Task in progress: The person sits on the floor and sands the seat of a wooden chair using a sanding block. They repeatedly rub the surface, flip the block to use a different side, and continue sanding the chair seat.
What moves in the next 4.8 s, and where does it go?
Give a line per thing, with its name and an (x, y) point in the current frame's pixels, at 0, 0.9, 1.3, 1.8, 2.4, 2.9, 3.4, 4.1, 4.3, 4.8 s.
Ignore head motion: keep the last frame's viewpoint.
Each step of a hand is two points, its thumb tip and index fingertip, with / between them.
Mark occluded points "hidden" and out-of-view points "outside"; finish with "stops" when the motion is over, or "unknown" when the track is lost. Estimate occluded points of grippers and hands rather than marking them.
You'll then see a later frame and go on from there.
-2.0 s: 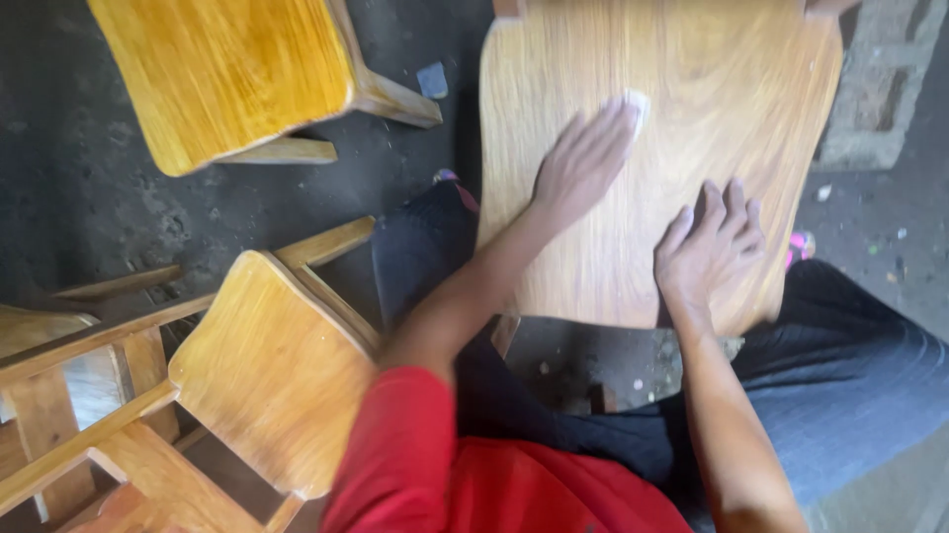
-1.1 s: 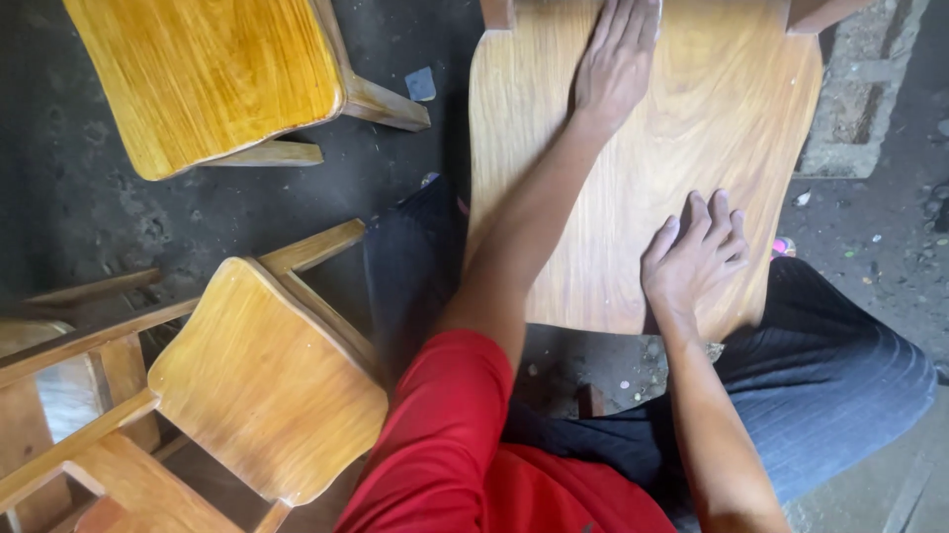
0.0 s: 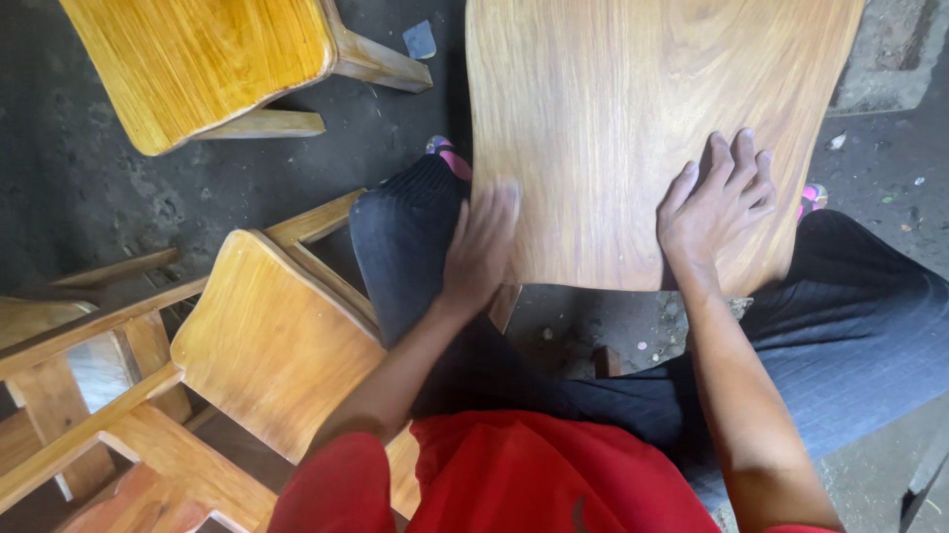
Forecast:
worn white sanding pad: (504, 198) (487, 160) (479, 143) (483, 154) (489, 20) (522, 11) (505, 52) (565, 30) stops
left hand: (501, 229)/(510, 195) (486, 39)/outside (483, 171)/(480, 136) (477, 186)/(485, 150) (495, 59)/(497, 9) (530, 43)/(524, 1) (475, 46)/(485, 24) (461, 50)/(449, 47) (465, 62)/(463, 54) (466, 64)/(447, 53)
right hand: (692, 163)/(715, 137) (687, 167)/(711, 140) (688, 163)/(713, 138) (691, 166)/(715, 139) (686, 168)/(711, 141) (684, 165)/(707, 139) (523, 60)/(531, 37) (576, 33)/(588, 25) stops

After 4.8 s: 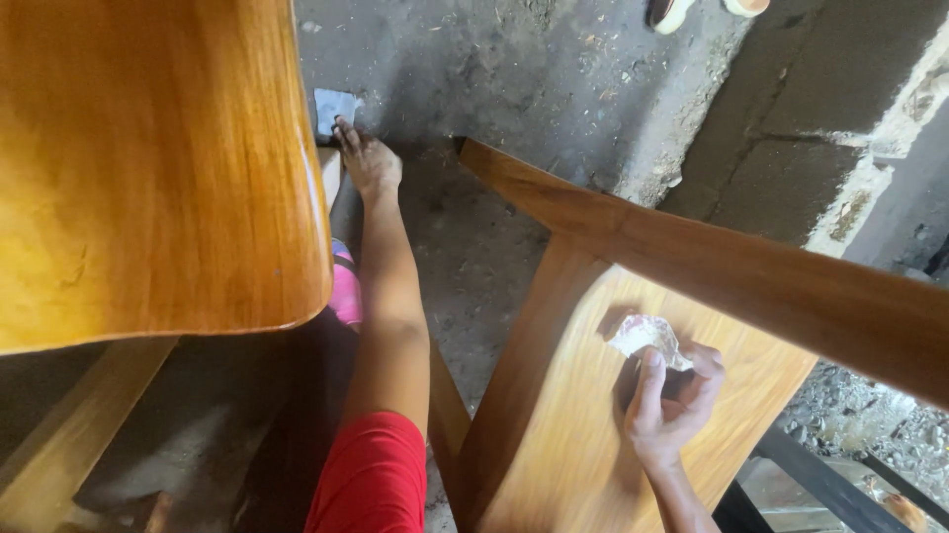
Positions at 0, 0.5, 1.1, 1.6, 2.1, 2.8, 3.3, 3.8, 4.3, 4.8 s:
worn white sanding pad: (648, 341) (640, 327) outside outside outside (765, 479) (669, 450) (685, 306) (645, 263) (617, 335)
blue-gray sandpaper piece: (337, 113) (425, 213) outside outside outside (603, 486) (533, 415) (445, 327) (445, 330) (412, 312)
left hand: (377, 151)/(352, 123) (429, 215)/(413, 207) outside/(572, 513) outside outside (596, 499)/(609, 459) (531, 435)/(515, 410) (432, 348)/(433, 321) (430, 347)/(438, 319) (408, 346)/(409, 310)
right hand: (657, 356)/(676, 358) (654, 345)/(670, 342) outside outside outside (761, 475)/(765, 477) (639, 470)/(660, 453) (645, 339)/(675, 305) (596, 312)/(615, 272) (577, 389)/(586, 345)

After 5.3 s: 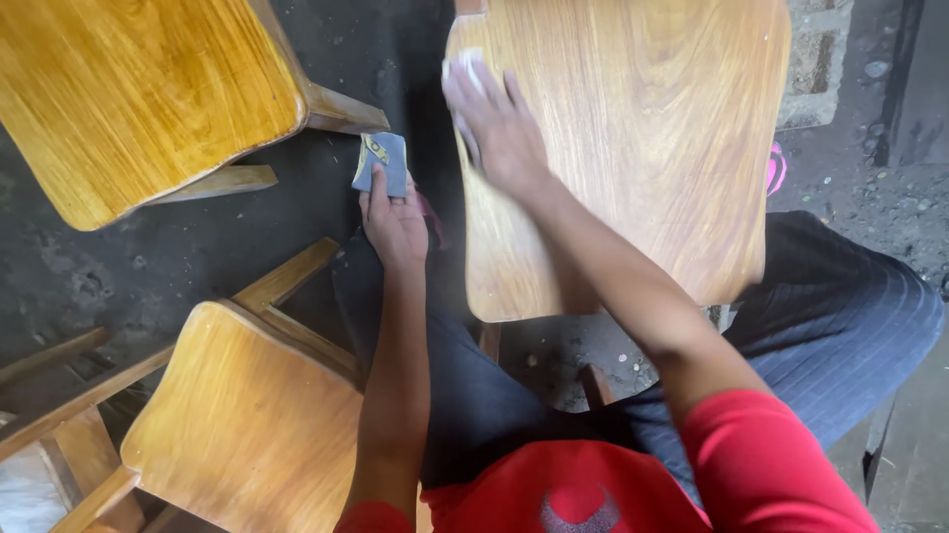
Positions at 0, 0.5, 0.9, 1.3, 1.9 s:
worn white sanding pad: (464, 68) (460, 155) (458, 217) (486, 307) (525, 205)
blue-gray sandpaper piece: (383, 163) (364, 164) (361, 168) (396, 172) (452, 175)
left hand: (374, 171)/(368, 165) (354, 176)/(353, 161) (352, 168)/(357, 166) (383, 169)/(392, 171) (436, 161)/(438, 155)
right hand: (459, 123)/(442, 83) (446, 96)/(432, 71) (469, 259)/(449, 239) (499, 328)/(478, 305) (519, 229)/(503, 195)

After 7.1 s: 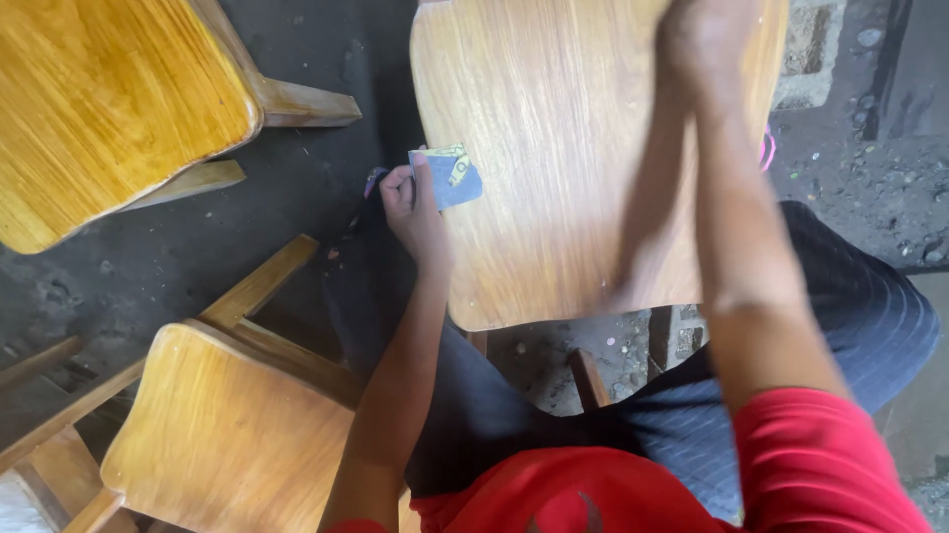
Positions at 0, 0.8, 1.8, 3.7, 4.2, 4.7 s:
worn white sanding pad: hidden (468, 196) (421, 11) hidden hidden (763, 161)
blue-gray sandpaper piece: (448, 176) (374, 158) (366, 151) (465, 90) stops
left hand: (417, 163)/(415, 175) (353, 164)/(357, 159) (350, 175)/(351, 159) (476, 160)/(436, 123) (441, 155)/(410, 136) (435, 152)/(414, 143)

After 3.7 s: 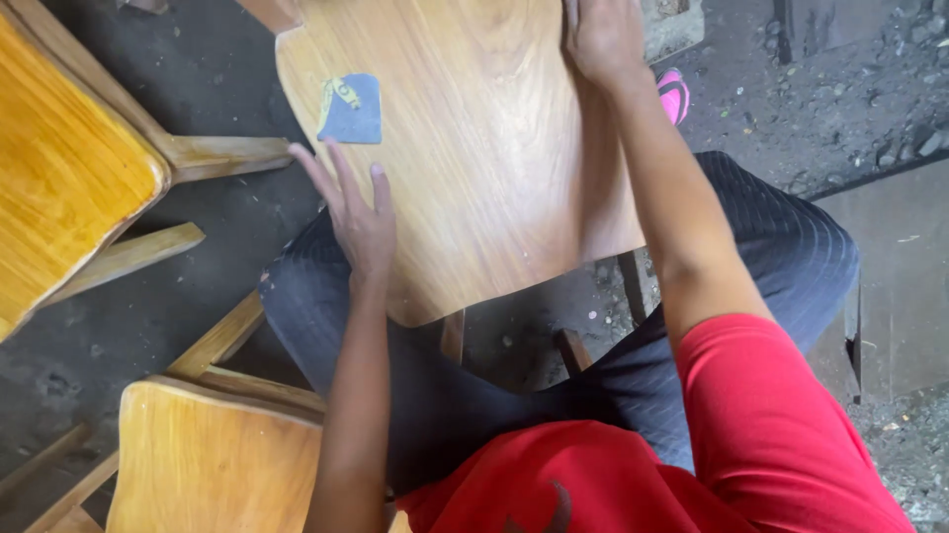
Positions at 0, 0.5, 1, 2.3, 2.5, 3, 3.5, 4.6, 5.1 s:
worn white sanding pad: hidden hidden (638, 105) (667, 208) (666, 205) (664, 225) (671, 229) (672, 218) (598, 264)
left hand: (373, 165)/(320, 139) (344, 169)/(313, 158) (333, 166)/(318, 163) stops
right hand: outside/(577, 3) (591, 32)/outside (632, 121)/(637, 86) (672, 209)/(661, 193) (670, 218)/(667, 195) (658, 232)/(671, 205) (662, 237)/(674, 222) (656, 232)/(679, 216) (617, 258)/(630, 243)

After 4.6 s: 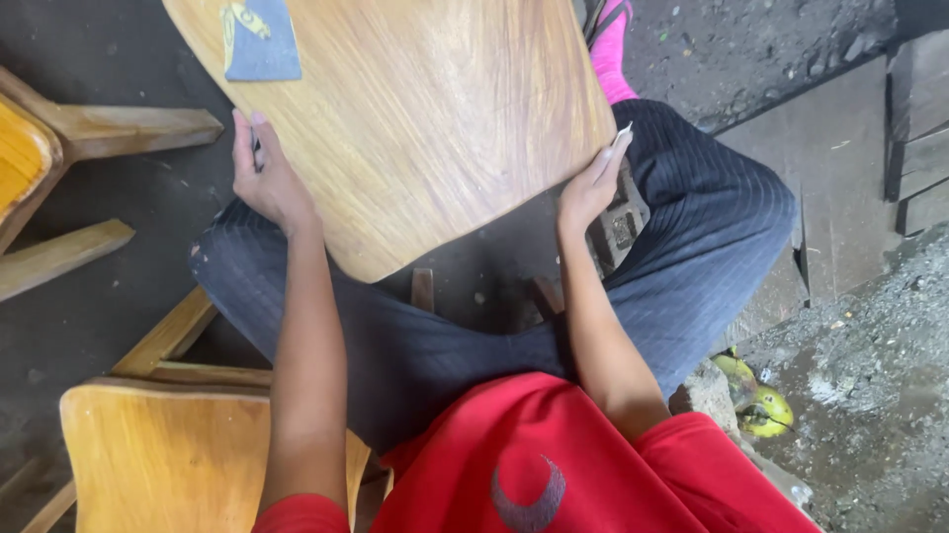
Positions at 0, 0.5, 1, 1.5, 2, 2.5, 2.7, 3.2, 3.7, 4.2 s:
worn white sanding pad: (623, 136) (555, 195) (573, 187) (512, 227) (472, 247) (400, 279) (543, 207) (422, 267) (367, 293) (550, 202)
right hand: (608, 154)/(629, 134) (574, 185)/(585, 168) (585, 168)/(590, 153) (528, 207)/(525, 194) (493, 225)/(483, 211) (419, 260)/(407, 249) (525, 215)/(532, 199) (443, 249)/(434, 239) (394, 276)/(383, 260) (552, 199)/(548, 183)

